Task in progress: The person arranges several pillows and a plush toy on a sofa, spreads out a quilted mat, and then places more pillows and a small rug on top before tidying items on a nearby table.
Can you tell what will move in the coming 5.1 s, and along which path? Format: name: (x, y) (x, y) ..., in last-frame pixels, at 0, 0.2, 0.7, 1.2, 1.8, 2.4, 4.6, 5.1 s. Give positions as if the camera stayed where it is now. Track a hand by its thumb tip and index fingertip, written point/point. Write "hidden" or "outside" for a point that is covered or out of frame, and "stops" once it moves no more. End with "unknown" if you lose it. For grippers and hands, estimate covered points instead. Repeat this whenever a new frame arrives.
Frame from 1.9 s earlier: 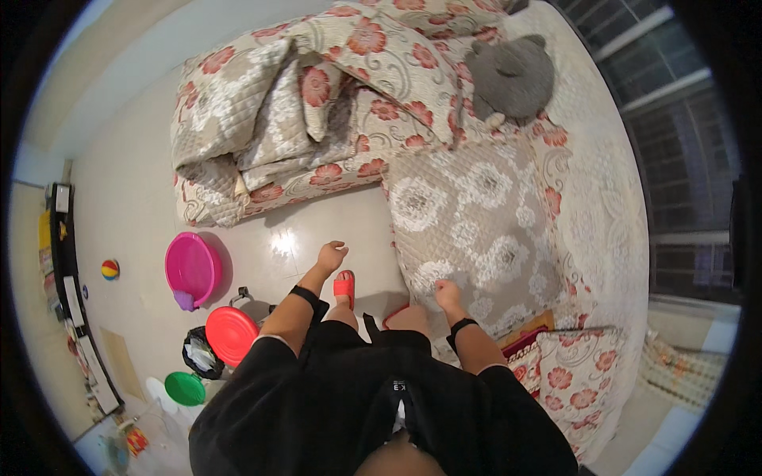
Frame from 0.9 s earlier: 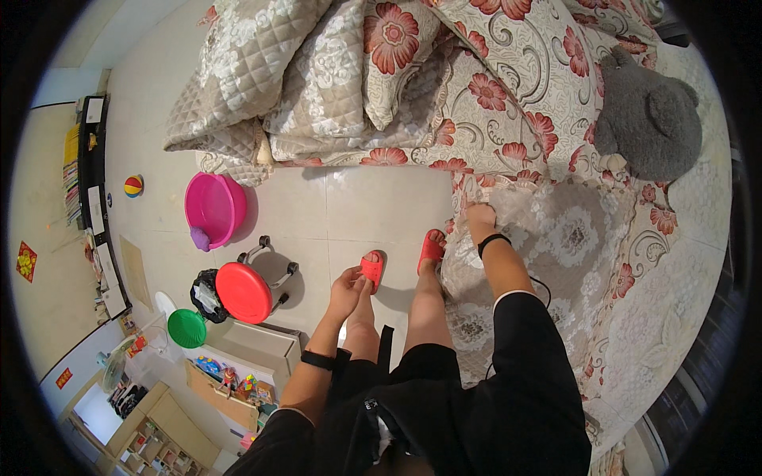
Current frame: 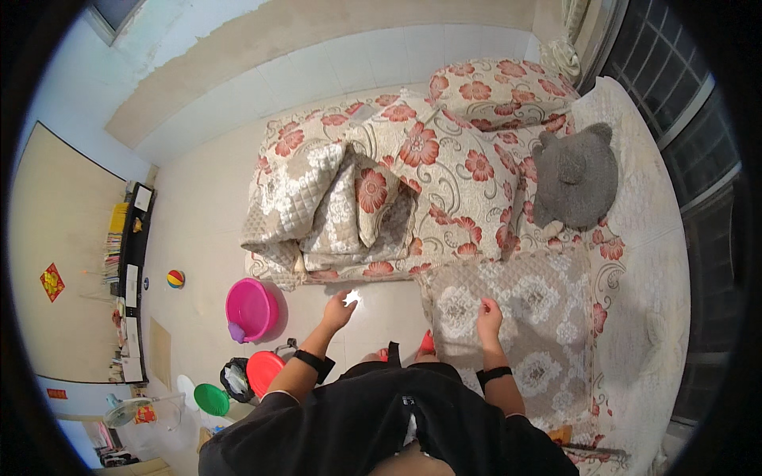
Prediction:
cream pillow with red flowers: (458, 184) (458, 184) (458, 184) (445, 150) (444, 142) (443, 141) hidden hidden
crumpled beige quilted cover: (307, 208) (307, 208) (307, 208) (304, 203) (298, 209) (299, 227) stops
left hand: (356, 301)/(349, 291) (373, 301)/(362, 286) (316, 228)/(300, 211) (316, 196)/(291, 185) (291, 210)/(282, 208) (289, 315)/(279, 312) outside outside
right hand: (481, 305)/(482, 300) (500, 293)/(501, 289) (422, 184)/(428, 170) (404, 150)/(401, 119) (406, 140)/(410, 120) (400, 177)/(406, 155) outside/(262, 473) outside/(264, 475)

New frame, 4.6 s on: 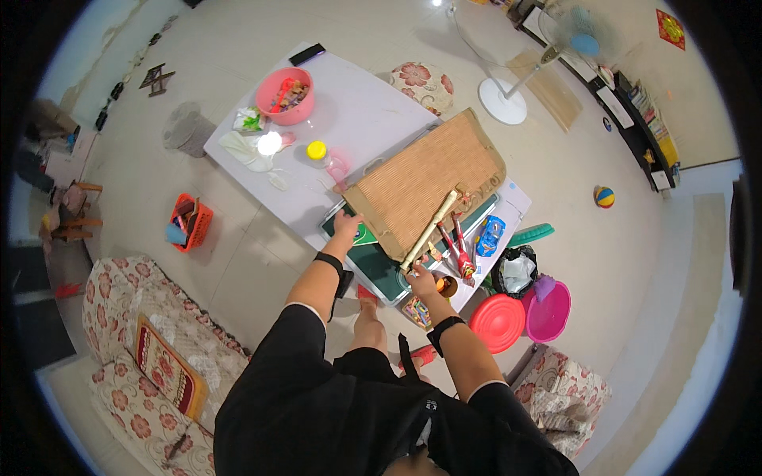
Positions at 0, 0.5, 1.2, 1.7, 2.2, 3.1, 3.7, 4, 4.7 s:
yellow bamboo seat mat: (426, 184) (421, 175) (422, 177) (421, 170) (449, 157) (480, 454) (444, 472) (452, 475) outside
gold toy sword: (430, 230) (430, 230) (430, 230) (431, 214) (448, 231) (448, 231) (448, 231) hidden hidden
left hand: (361, 211)/(348, 209) (343, 197)/(346, 199) (358, 208)/(354, 206) (362, 184)/(359, 189) (420, 213)/(416, 202) (471, 443)/(459, 433) outside outside outside
right hand: (405, 275)/(410, 268) (407, 282)/(409, 278) (404, 288)/(406, 283) (392, 252)/(405, 239) (389, 228)/(438, 210) outside outside outside outside

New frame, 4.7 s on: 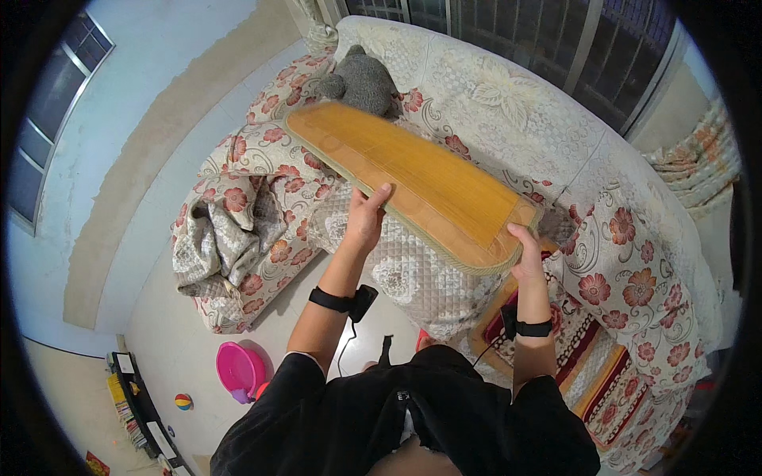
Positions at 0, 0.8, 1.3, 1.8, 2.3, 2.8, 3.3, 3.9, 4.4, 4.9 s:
yellow bamboo seat mat: (411, 184) (434, 211) (422, 217) stops
cream pillow with red flowers: (268, 155) (268, 155) (268, 155) (268, 155) (268, 155) (271, 145) (282, 144) (356, 127) (463, 168) (548, 221)
left hand: (388, 186)/(379, 173) (401, 260)/(393, 262) (371, 256)/(365, 258) (303, 254)/(303, 259) (239, 206)/(241, 208) (250, 168)/(255, 174) (261, 144)/(261, 158) (335, 102)/(336, 113) (450, 131)/(446, 141) (547, 192)/(551, 193)
right hand: (513, 225)/(506, 212) (463, 264)/(466, 265) (460, 275)/(469, 273) (389, 214)/(390, 215) (315, 163)/(328, 163) (307, 157)/(310, 158) (335, 150)/(338, 154) (460, 131)/(459, 133) (584, 222)/(581, 219) (618, 295)/(627, 301)

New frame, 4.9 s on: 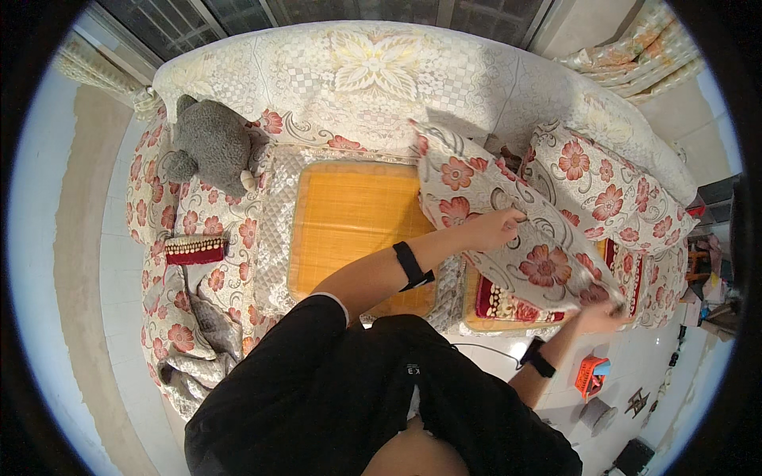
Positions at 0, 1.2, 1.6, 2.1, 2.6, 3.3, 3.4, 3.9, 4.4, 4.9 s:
cream pillow with red flowers: (514, 226) (525, 212) (525, 212) (525, 212) (525, 212) (525, 212) (525, 212) (525, 212) (521, 217) (520, 227)
small red rose-patterned rug: (195, 251) (195, 251) (204, 248) (181, 254) (237, 235) (365, 207) (363, 226) (364, 255) stops
left hand: (516, 232)/(518, 220) (235, 308)/(235, 305) (217, 249)/(224, 256) (184, 243)/(183, 240) (168, 267)/(171, 252) (250, 219)/(264, 206) (254, 243)/(267, 234) (288, 340)/(292, 335) (354, 286)/(356, 278) (431, 275)/(430, 266)
right hand: (615, 303)/(625, 303) (278, 268)/(281, 259) (230, 263)/(234, 261) (212, 262)/(214, 237) (274, 234)/(272, 223) (418, 257)/(418, 245) (399, 285)/(398, 277) (412, 322)/(416, 317) (544, 212)/(553, 203) (559, 237)/(563, 236)

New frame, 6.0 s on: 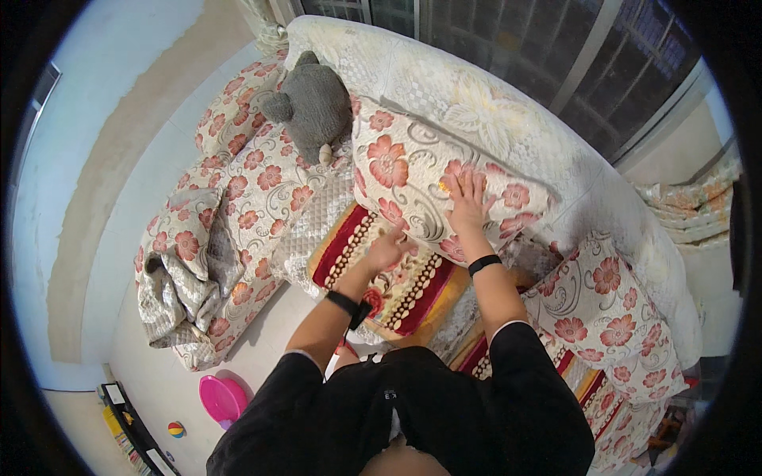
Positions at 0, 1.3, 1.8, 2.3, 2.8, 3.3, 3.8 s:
gray plush toy: (312, 107) (312, 107) (312, 107) (312, 107) (313, 95) (296, 143) (276, 204)
left hand: (410, 245)/(400, 224) (220, 305)/(222, 299) (221, 249)/(223, 244) (261, 176)/(261, 170) (282, 103)/(274, 90) (274, 183)/(278, 179) (270, 251)/(268, 245)
right hand: (452, 209)/(457, 176) (303, 263)/(307, 255) (314, 233)/(317, 227) (299, 150)/(306, 145) (294, 149)/(299, 146) (268, 136)/(280, 118) (243, 198)/(245, 183)

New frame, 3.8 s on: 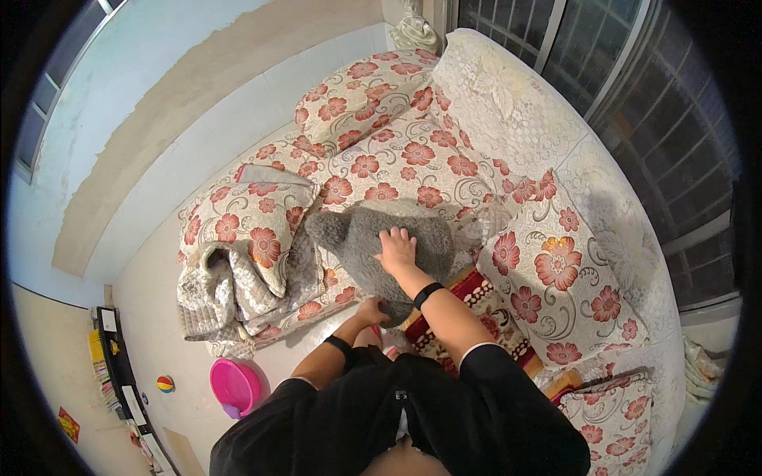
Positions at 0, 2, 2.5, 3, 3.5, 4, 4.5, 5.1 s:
gray plush toy: (387, 248) (507, 412) (538, 436) (538, 436) hidden hidden hidden hidden
left hand: (385, 315)/(380, 304) (490, 385)/(494, 368) (381, 255)/(377, 242) (417, 176)/(410, 163) (427, 182)/(421, 167) (425, 187)/(419, 171) stops
right hand: (379, 255)/(385, 238) (499, 443)/(503, 447) (484, 279)/(488, 274) (444, 187)/(450, 181) (442, 148)/(446, 144) (435, 139)/(436, 131) (437, 126)/(439, 121) (427, 122)/(432, 114)

